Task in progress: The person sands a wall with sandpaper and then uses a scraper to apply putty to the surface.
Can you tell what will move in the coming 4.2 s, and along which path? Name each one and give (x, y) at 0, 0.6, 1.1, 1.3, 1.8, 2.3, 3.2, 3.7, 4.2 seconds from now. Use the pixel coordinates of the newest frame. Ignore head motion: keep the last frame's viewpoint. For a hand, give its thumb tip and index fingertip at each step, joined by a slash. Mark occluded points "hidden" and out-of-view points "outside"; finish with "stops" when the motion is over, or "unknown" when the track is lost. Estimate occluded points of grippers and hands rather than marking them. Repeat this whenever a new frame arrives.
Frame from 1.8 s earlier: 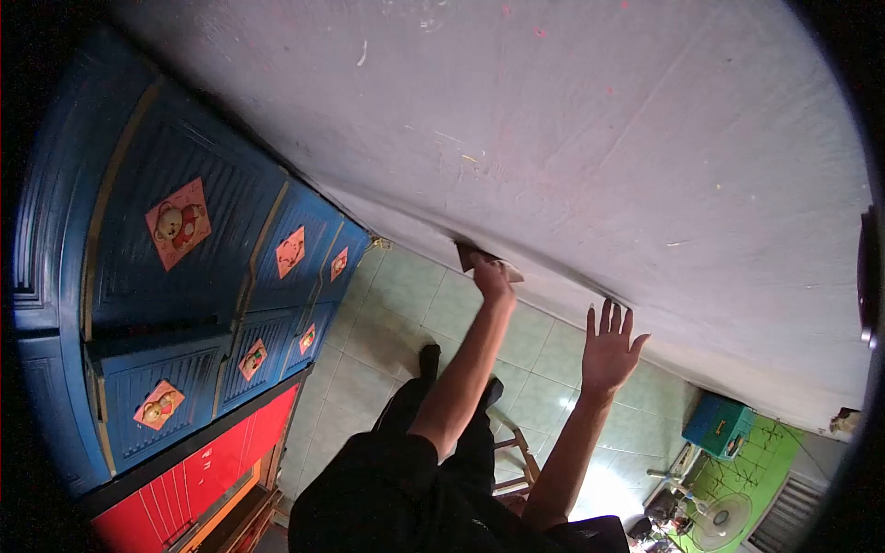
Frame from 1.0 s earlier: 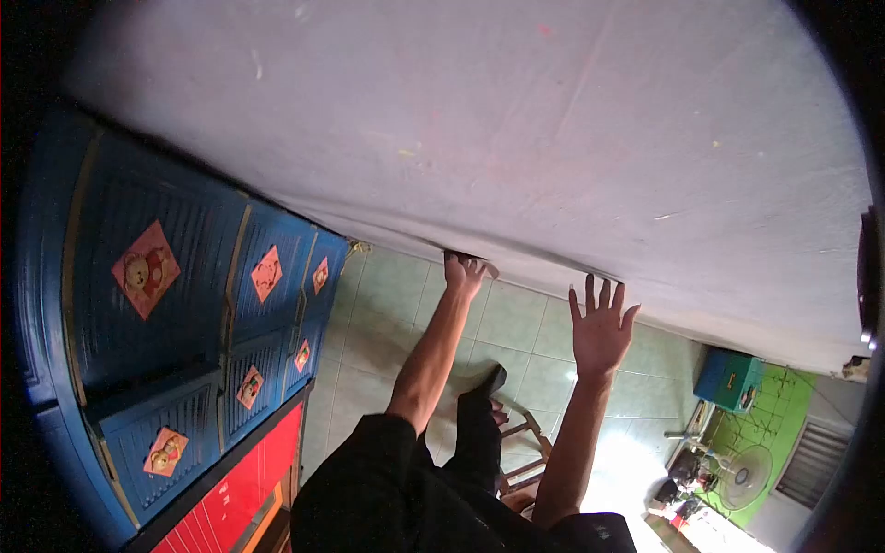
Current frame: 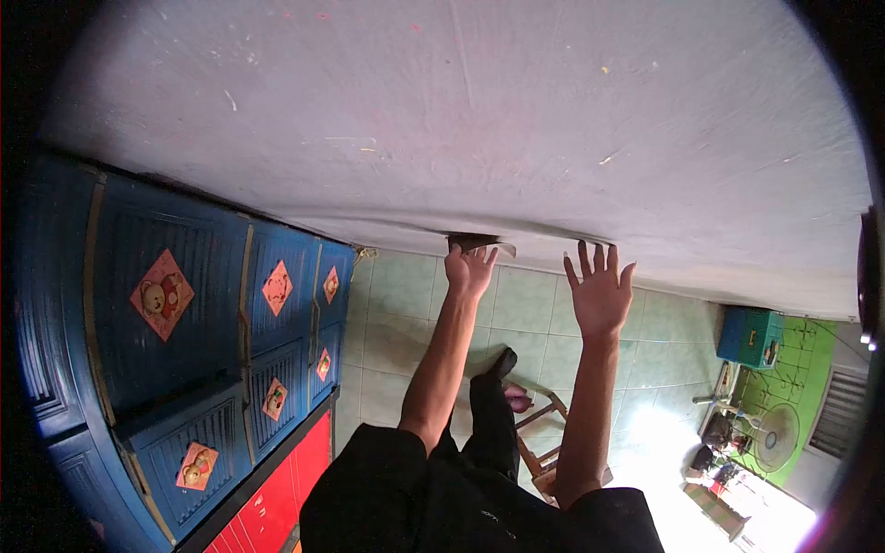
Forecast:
folded brown sandpaper sheet: (478, 245) (478, 245) (483, 250) (475, 252) (482, 249) (463, 244) (406, 242) (402, 242) (412, 241)
left hand: (456, 236)/(470, 223) (458, 233)/(469, 220) (462, 236)/(473, 228) (459, 239)/(471, 232) (468, 241)/(480, 229) (442, 236)/(454, 223) (387, 226)/(400, 215) (385, 228)/(399, 216) (395, 230)/(410, 222)
right hand: (635, 261)/(610, 236) (632, 255)/(610, 234) (632, 259)/(609, 235) (635, 263)/(612, 238) (637, 266)/(611, 237) (634, 263)/(610, 235) (673, 224)/(634, 190) (669, 223)/(622, 178) (644, 254)/(627, 226)

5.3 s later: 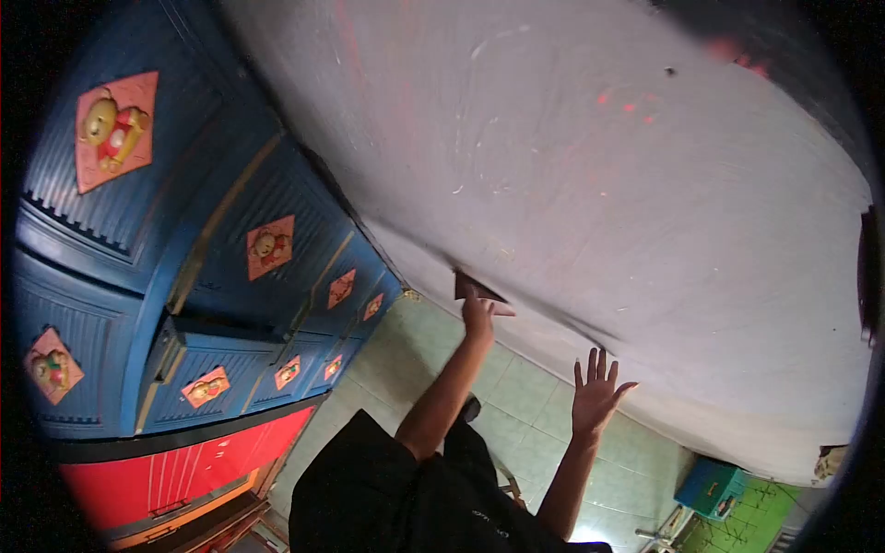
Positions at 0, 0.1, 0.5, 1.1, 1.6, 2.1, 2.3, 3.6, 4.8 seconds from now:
folded brown sandpaper sheet: (478, 292) (488, 286) (485, 241) (495, 104) (539, 33) (494, 1) (473, 85) (416, 247) (436, 279)
left hand: (468, 281)/(475, 279) (481, 279)/(483, 272) (521, 264)/(511, 232) (546, 159)/(522, 97) (555, 97)/(584, 51) (530, 59)/(548, 17) (497, 120)/(515, 83) (433, 250)/(434, 246) (426, 261)/(442, 261)
right hand: (639, 382)/(617, 352) (639, 380)/(618, 353) (615, 374)/(615, 357) (588, 367)/(598, 352) (592, 364)/(606, 348) (605, 343)/(611, 325) (607, 335)/(615, 318) (606, 321)/(613, 314) (528, 304)/(561, 292)

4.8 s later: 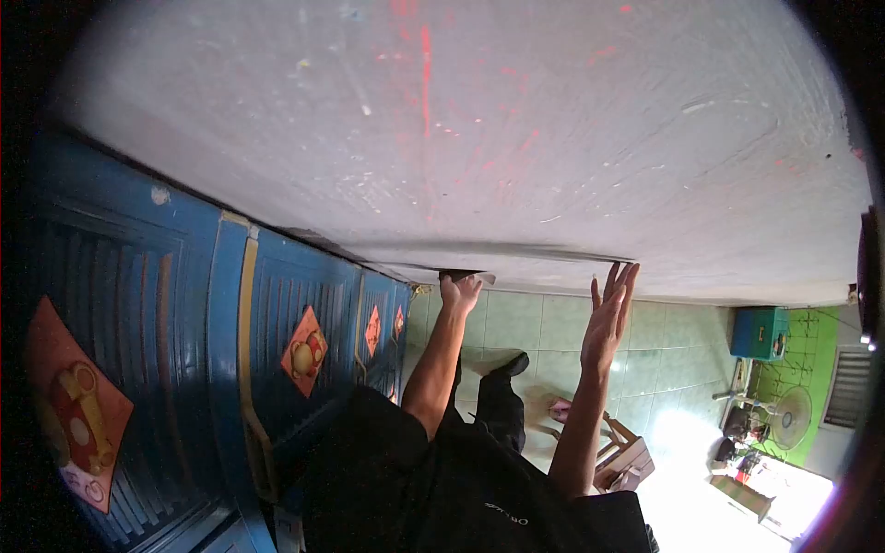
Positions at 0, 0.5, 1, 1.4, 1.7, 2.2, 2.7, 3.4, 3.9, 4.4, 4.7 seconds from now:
folded brown sandpaper sheet: (466, 276) (475, 278) (469, 277) (461, 278) (447, 277) (429, 273) (434, 270) (462, 269) (466, 272) (486, 269) (525, 268)
left hand: (448, 265)/(461, 256) (457, 267)/(471, 258) (452, 268)/(466, 261) (442, 268)/(454, 259) (432, 264)/(444, 259) (409, 264)/(423, 256) (414, 265)/(428, 252) (437, 261)/(453, 244) (446, 255)/(460, 240) (463, 248)/(480, 234) (503, 262)/(518, 250)

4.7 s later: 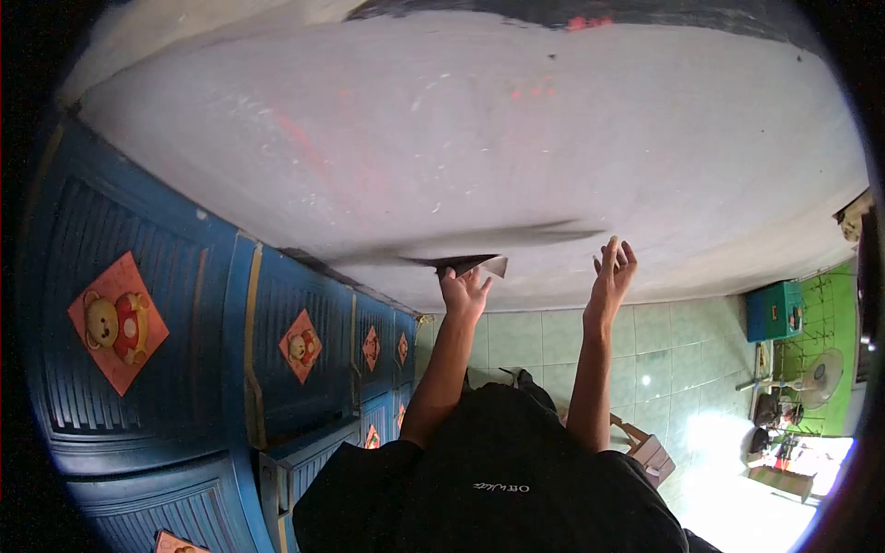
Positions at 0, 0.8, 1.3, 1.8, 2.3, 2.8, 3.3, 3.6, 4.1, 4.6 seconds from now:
folded brown sandpaper sheet: (472, 265) (489, 282) (498, 283) (501, 272) (508, 258) (513, 250) (531, 242) (521, 244) (511, 235) (520, 204)
left hand: (449, 262)/(465, 252) (472, 275)/(482, 266) (484, 276)/(493, 266) (482, 272)/(494, 260) (491, 251)/(499, 234) (518, 245)/(494, 237) (559, 256)/(543, 231) (550, 260)/(540, 237) (543, 254)/(530, 233) (554, 228)/(545, 204)
right hand: (614, 242)/(619, 238) (627, 240)/(639, 229) (628, 243)/(639, 230) (629, 242)/(638, 229) (639, 235)/(638, 230) stops

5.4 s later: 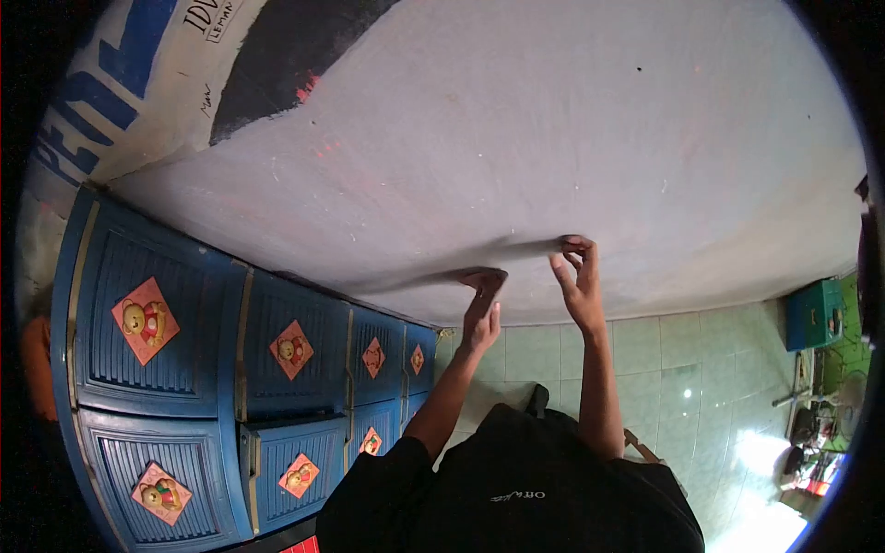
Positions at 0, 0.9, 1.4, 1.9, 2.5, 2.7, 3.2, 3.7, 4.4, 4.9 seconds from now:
folded brown sandpaper sheet: (484, 286) (546, 297) (504, 249) (510, 250) (527, 224) (517, 253) (528, 228) (500, 244) stops
left hand: (498, 300)/(499, 280) (367, 278)/(371, 275) (340, 260)/(342, 256) stops
right hand: (557, 255)/(570, 238) (534, 302)/(540, 289) (485, 258)/(496, 235) (492, 256)/(508, 237) (511, 234)/(519, 211) (511, 255)/(517, 234) (507, 243)/(519, 219) (492, 256)/(500, 230) (502, 260)/(507, 230) (493, 263)/(498, 234)

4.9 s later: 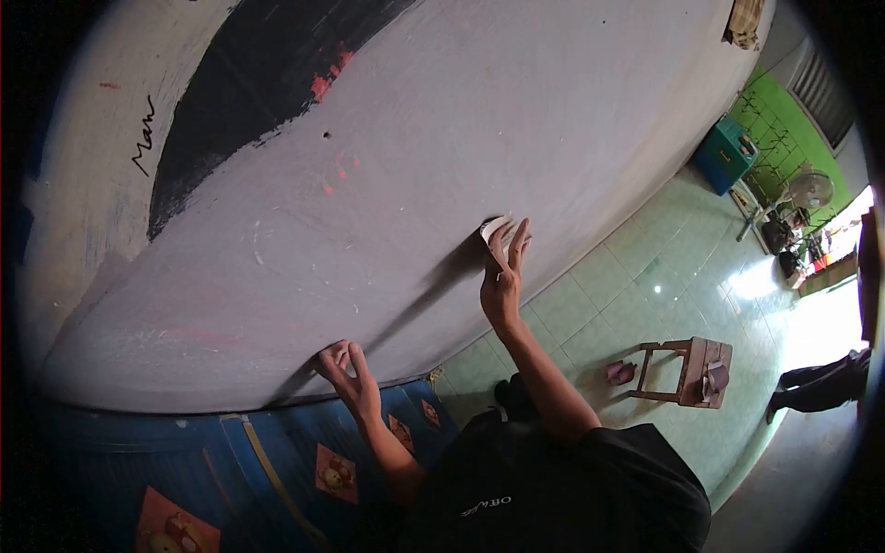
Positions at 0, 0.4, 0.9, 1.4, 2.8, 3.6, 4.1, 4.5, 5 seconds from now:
folded brown sandpaper sheet: (499, 234) (464, 231) (447, 261) (432, 256) (263, 176) (216, 188) (217, 175) (299, 206) (305, 218)
right hand: (495, 259)/(491, 227) (458, 247)/(459, 214) (436, 269)/(436, 238) (426, 268)/(413, 236) (303, 224)/(229, 209) (272, 241)/(197, 232) (255, 247)/(203, 235) (318, 260)/(272, 244) (331, 264)/(284, 251)

